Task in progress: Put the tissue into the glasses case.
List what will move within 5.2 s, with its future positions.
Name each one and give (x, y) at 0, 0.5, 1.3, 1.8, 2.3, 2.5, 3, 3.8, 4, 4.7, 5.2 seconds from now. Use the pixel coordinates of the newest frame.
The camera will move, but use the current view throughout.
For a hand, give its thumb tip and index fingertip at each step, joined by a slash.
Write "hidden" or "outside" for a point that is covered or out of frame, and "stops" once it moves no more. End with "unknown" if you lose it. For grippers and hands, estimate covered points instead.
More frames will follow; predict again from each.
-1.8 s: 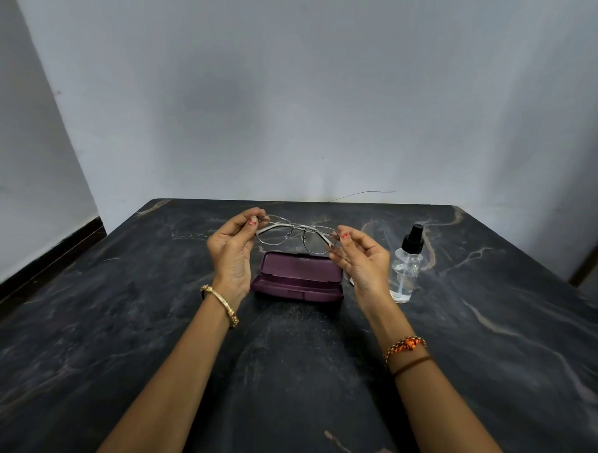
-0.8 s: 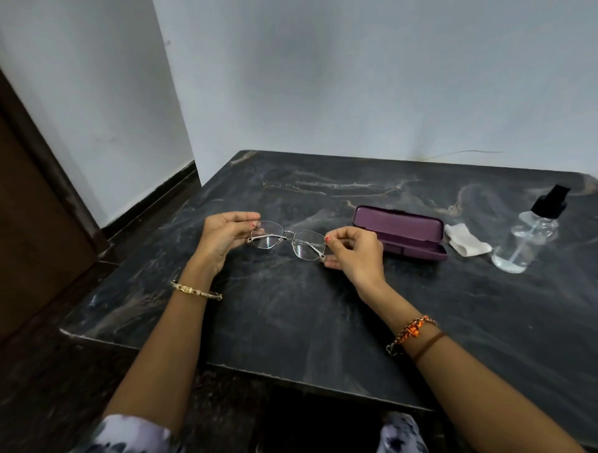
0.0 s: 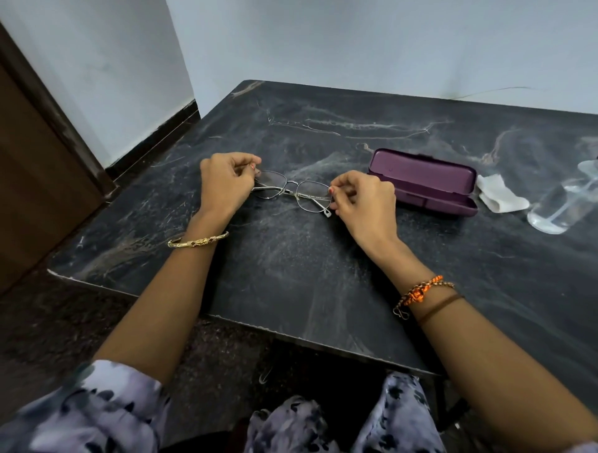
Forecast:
white tissue: (501, 195) (501, 195) (501, 195) (500, 180) (497, 182) (498, 181) (501, 156) (456, 160) (454, 159) (449, 153) (431, 170)
left hand: (249, 165)/(258, 159) (244, 145)/(250, 125) (386, 139)/(394, 121) (392, 146)/(396, 140) (399, 151)/(403, 149) (399, 152)/(404, 150) (419, 147)/(427, 136) (432, 142)/(436, 137) (433, 139)/(436, 141) (436, 133)/(444, 131) (391, 144)/(384, 133)
right hand: (334, 185)/(329, 187) (335, 168)/(336, 157) (498, 176)/(493, 163) (494, 195)/(490, 201) (503, 193)/(498, 194) (506, 191)/(500, 200) (511, 161)/(501, 162) (461, 143)/(461, 137) (465, 139)/(484, 127) (453, 145)/(450, 146) (469, 171)/(472, 174)

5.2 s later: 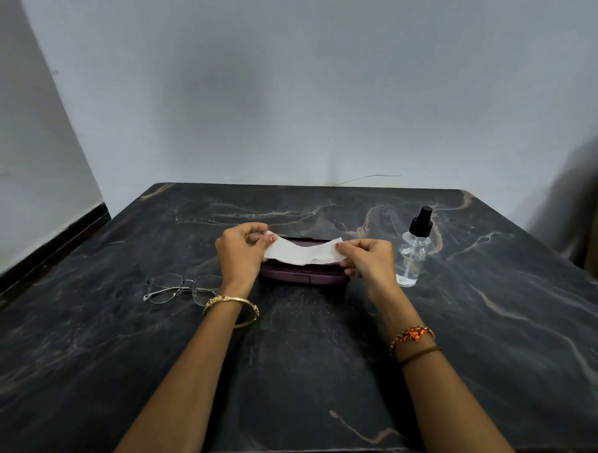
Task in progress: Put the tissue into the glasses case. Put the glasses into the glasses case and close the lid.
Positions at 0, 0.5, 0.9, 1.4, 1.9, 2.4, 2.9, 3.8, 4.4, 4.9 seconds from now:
white tissue: (304, 253) (306, 266) (306, 269) (306, 264) (305, 269) (303, 272) (302, 273) (301, 269) (303, 273) (303, 273)
left hand: (273, 234)/(267, 226) (275, 252)/(273, 243) (271, 258)/(271, 249) (266, 253)/(272, 259) (262, 262)/(271, 252) (265, 267)/(273, 252) (259, 268)/(270, 253) (264, 247)/(267, 247) (177, 236)/(178, 227) (138, 277)/(152, 268)
right hand: (337, 247)/(337, 251) (336, 262)/(340, 266) (340, 269)/(341, 270) (340, 258)/(346, 273) (342, 266)/(339, 266) (342, 272)/(331, 266) (340, 268)/(331, 264) (328, 247)/(330, 246) (253, 274)/(248, 256) (250, 286)/(245, 279)

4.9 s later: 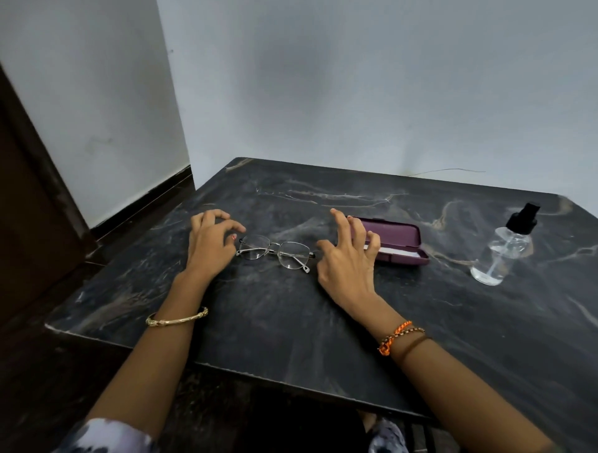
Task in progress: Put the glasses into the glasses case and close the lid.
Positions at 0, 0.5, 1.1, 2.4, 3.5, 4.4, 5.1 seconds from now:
metal-framed eyeglasses: (274, 251) (274, 252) (279, 246) (381, 238) (379, 249) stops
left hand: (231, 235)/(242, 228) (236, 244)/(244, 237) (244, 234)/(244, 232) (343, 232)/(341, 229) (340, 235)/(344, 232) (340, 238)/(339, 215) (362, 268)/(353, 223)
right hand: (328, 257)/(323, 251) (316, 257)/(317, 255) (319, 251)/(319, 251) (415, 240)/(411, 242) (426, 250)/(414, 248) (395, 253)/(426, 213) (391, 270)/(410, 236)

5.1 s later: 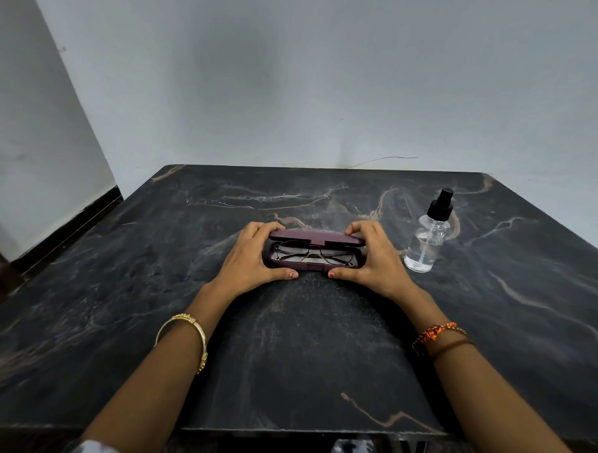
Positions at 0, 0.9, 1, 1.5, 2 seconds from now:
left hand: (297, 274)/(285, 227) (297, 269)/(301, 234) (298, 269)/(302, 235) (298, 270)/(298, 235) (305, 261)/(286, 215)
right hand: (328, 273)/(343, 234) (324, 267)/(321, 230) (324, 267)/(321, 229) (319, 270)/(320, 227) (321, 267)/(334, 213)

